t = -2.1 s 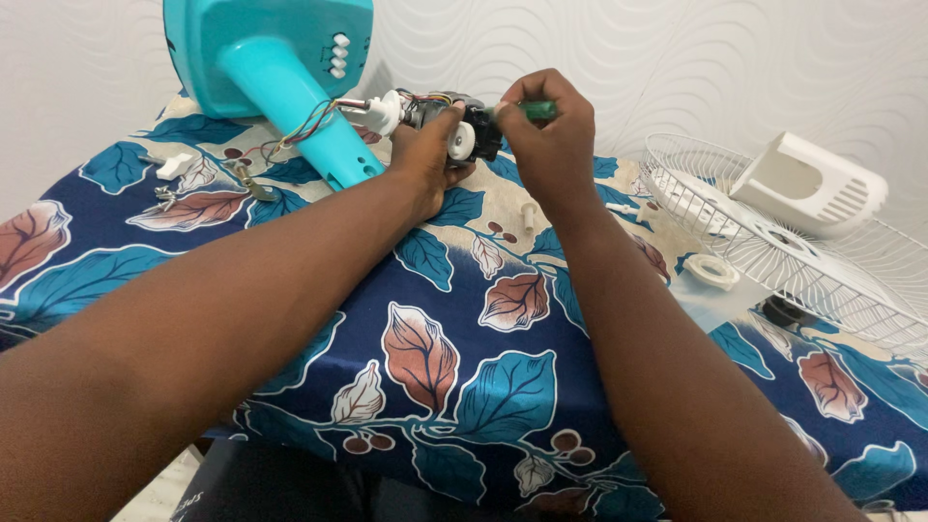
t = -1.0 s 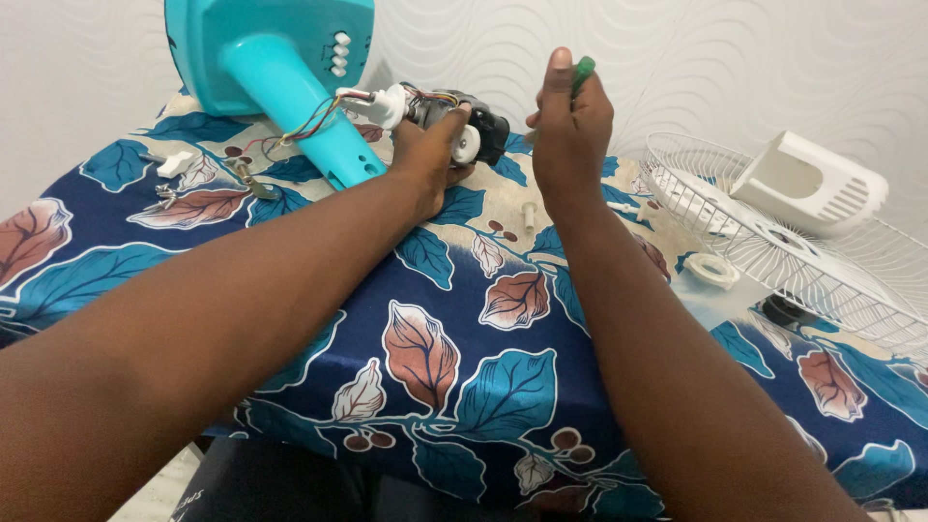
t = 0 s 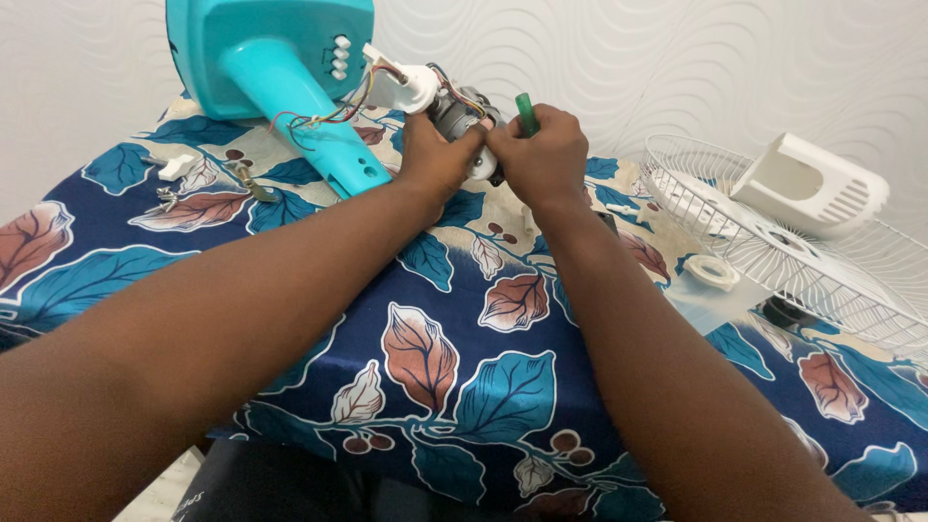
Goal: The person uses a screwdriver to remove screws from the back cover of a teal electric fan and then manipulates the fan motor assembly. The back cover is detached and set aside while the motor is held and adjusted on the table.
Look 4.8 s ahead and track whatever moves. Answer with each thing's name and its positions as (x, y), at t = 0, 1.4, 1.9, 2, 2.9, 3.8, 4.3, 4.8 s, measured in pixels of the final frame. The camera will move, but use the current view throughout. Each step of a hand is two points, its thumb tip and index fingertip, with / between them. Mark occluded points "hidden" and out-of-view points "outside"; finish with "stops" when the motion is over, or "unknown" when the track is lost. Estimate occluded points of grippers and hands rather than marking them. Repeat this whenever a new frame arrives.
grey and black fan motor assembly: (461, 125) (454, 128) (458, 125) (458, 124) (461, 121) (465, 143) (476, 150) (467, 140)
green-handled screwdriver: (528, 119) (532, 134) (535, 135) (532, 134) (534, 125) (521, 127) (521, 124) (509, 133)
left hand: (487, 125)/(444, 98) (471, 114)/(433, 104) (508, 143)/(414, 103) (505, 147)/(415, 102) (472, 141)/(443, 112) (485, 136)/(474, 127) (476, 129)/(469, 128) (468, 145)/(448, 136)
right hand: (489, 126)/(511, 143) (506, 144)/(502, 142) (506, 140)/(503, 143) (506, 142)/(504, 139) (504, 127)/(502, 125) (488, 134)/(487, 133) (487, 127)/(492, 123) (484, 133)/(486, 137)

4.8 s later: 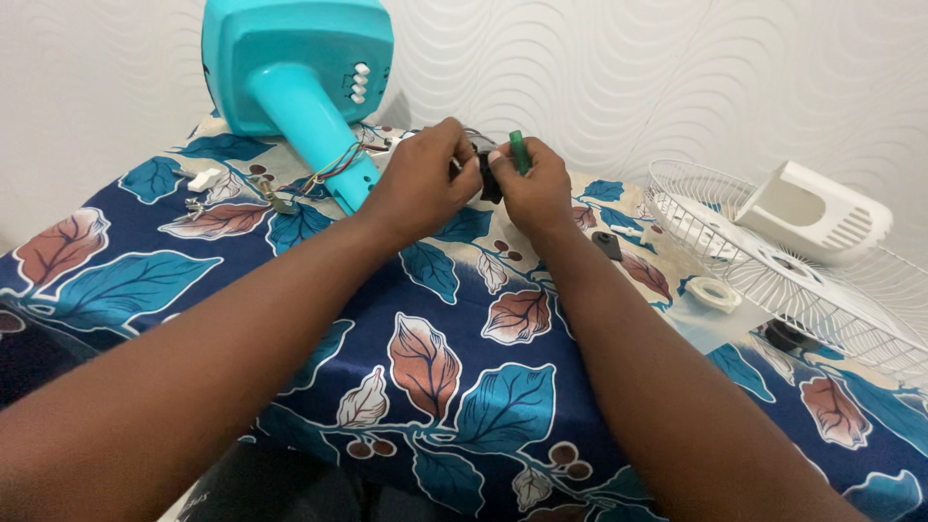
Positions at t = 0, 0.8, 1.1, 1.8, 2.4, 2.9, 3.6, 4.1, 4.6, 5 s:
grey and black fan motor assembly: (478, 161) (457, 167) (457, 166) (461, 164) (468, 164) (468, 161) (475, 165) (469, 165) stops
green-handled screwdriver: (519, 155) (515, 158) (509, 160) (516, 158) (520, 157) (524, 156) (552, 121) (517, 142) (514, 150) (506, 155)
left hand: (480, 166)/(461, 157) (191, 197)/(164, 167) (182, 207)/(161, 180) (359, 171)/(349, 147) (419, 158)/(398, 141) (431, 158)/(399, 138) (448, 161)/(441, 138) (438, 164)/(433, 137) (451, 139)/(442, 130) (455, 139)/(444, 128)
right hand: (495, 155)/(497, 159) (490, 157)/(495, 161) (487, 156)/(497, 157) (492, 165)/(502, 162) (496, 160)/(507, 160) (500, 159)/(509, 160) (530, 114)/(529, 128) (502, 135)/(514, 139) (495, 138)/(507, 146) (496, 139)/(510, 157)

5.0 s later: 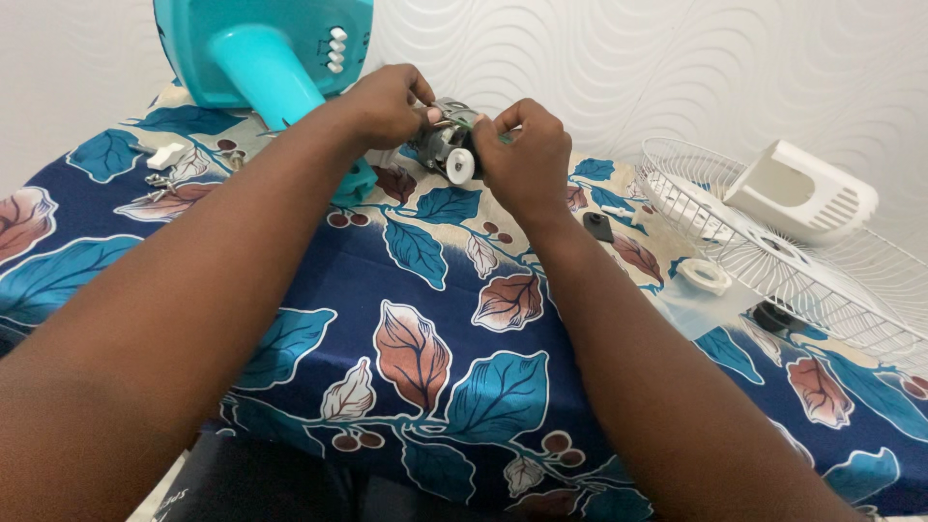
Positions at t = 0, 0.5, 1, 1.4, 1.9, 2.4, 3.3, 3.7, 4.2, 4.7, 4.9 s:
green-handled screwdriver: (493, 132) (486, 134) (472, 132) (469, 128) (470, 127) (486, 133) (470, 132) (480, 136) (501, 135) (513, 145) (516, 146)
left hand: (439, 116)/(427, 103) (438, 117)/(427, 106) (441, 127)/(424, 105) (444, 130)/(426, 106) (442, 125)/(425, 104) (442, 127)/(425, 106) (442, 134)/(429, 111) (439, 137)/(427, 109) (462, 149)/(428, 91) stops
right hand: (482, 115)/(497, 134) (486, 118)/(499, 136) (483, 121)/(486, 159) (481, 113)/(483, 161) (480, 116)/(495, 158) (475, 121)/(498, 145) (471, 127)/(487, 151) (473, 140)/(488, 139) (521, 142)/(517, 157) (525, 140)/(509, 155) (529, 140)/(509, 154)

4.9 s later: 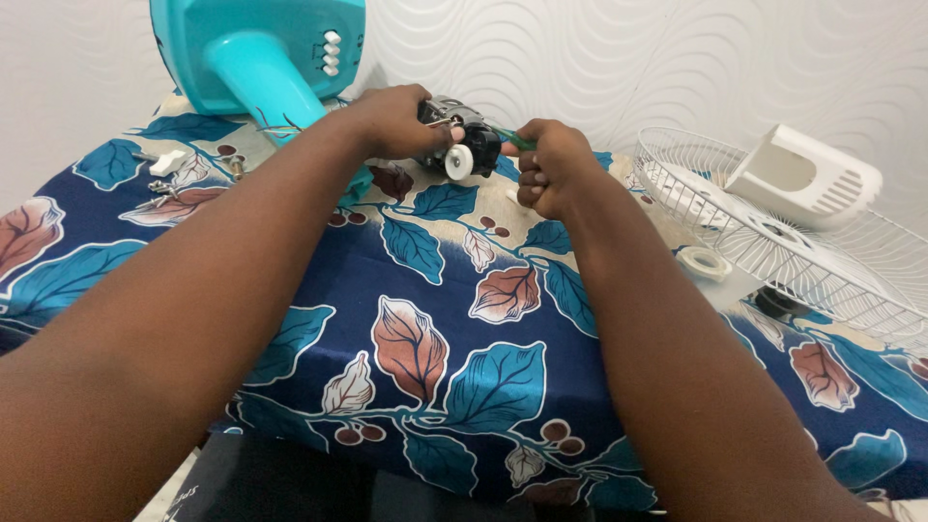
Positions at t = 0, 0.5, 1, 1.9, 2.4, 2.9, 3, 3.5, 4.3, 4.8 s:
green-handled screwdriver: (513, 139) (516, 137) (519, 136) (518, 138) (506, 135) (501, 130) (508, 131) (520, 102) (562, 100) (575, 132)
left hand: (458, 140)/(422, 104) (457, 134)/(420, 101) (457, 135)/(421, 103) (453, 136)/(425, 101) (449, 136)/(426, 100) (448, 134)/(423, 100) (447, 132)/(422, 103) (445, 130)/(417, 114) (429, 68)/(427, 44) (475, 121)/(428, 85)
right hand: (526, 134)/(506, 148) (527, 133)/(512, 145) (529, 134)/(517, 142) (525, 135)/(517, 145) (517, 125)/(512, 149) (505, 133)/(520, 140) (507, 133)/(522, 141) (474, 132)/(515, 143) (497, 113)/(539, 119) (523, 116)/(517, 132)

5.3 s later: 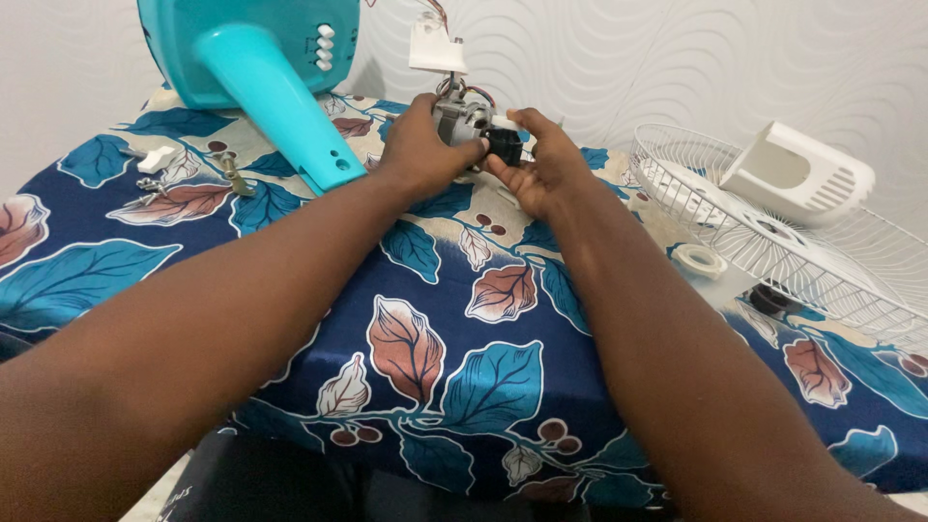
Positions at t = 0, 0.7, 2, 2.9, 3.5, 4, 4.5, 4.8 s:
green-handled screwdriver: (557, 116) (536, 98) (484, 121) stops
left hand: (482, 149)/(435, 98) (474, 143)/(415, 97) stops
right hand: (515, 113)/(510, 134) (529, 103)/(516, 135) (503, 118)/(502, 129) (479, 131)/(485, 138) (500, 115)/(503, 126) (500, 114)/(507, 130) stops

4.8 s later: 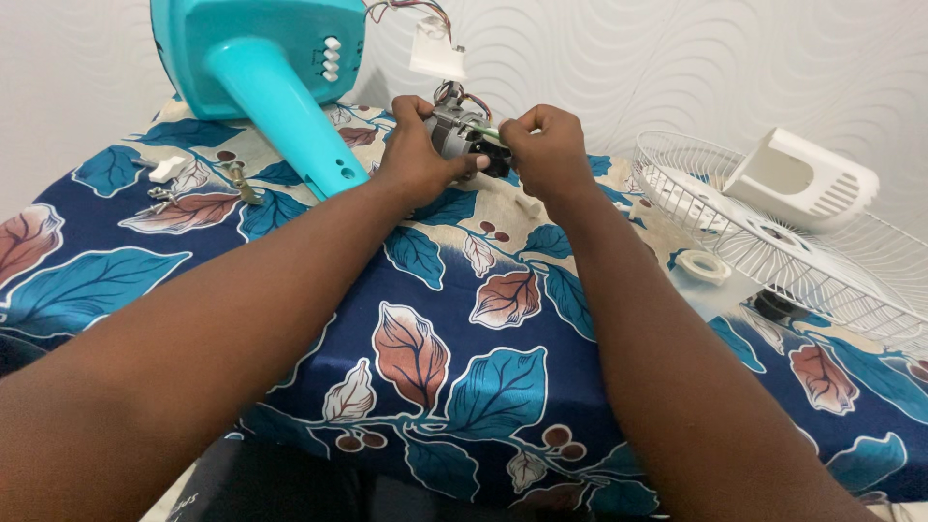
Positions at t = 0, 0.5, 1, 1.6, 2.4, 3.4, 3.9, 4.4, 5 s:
right hand: (505, 126)/(514, 142) (500, 125)/(509, 148) (505, 126)/(513, 146) (494, 119)/(509, 138) (511, 116)/(515, 151) (486, 138)/(512, 149) (504, 129)/(499, 166) (497, 127)/(500, 165) (478, 129)/(503, 149)

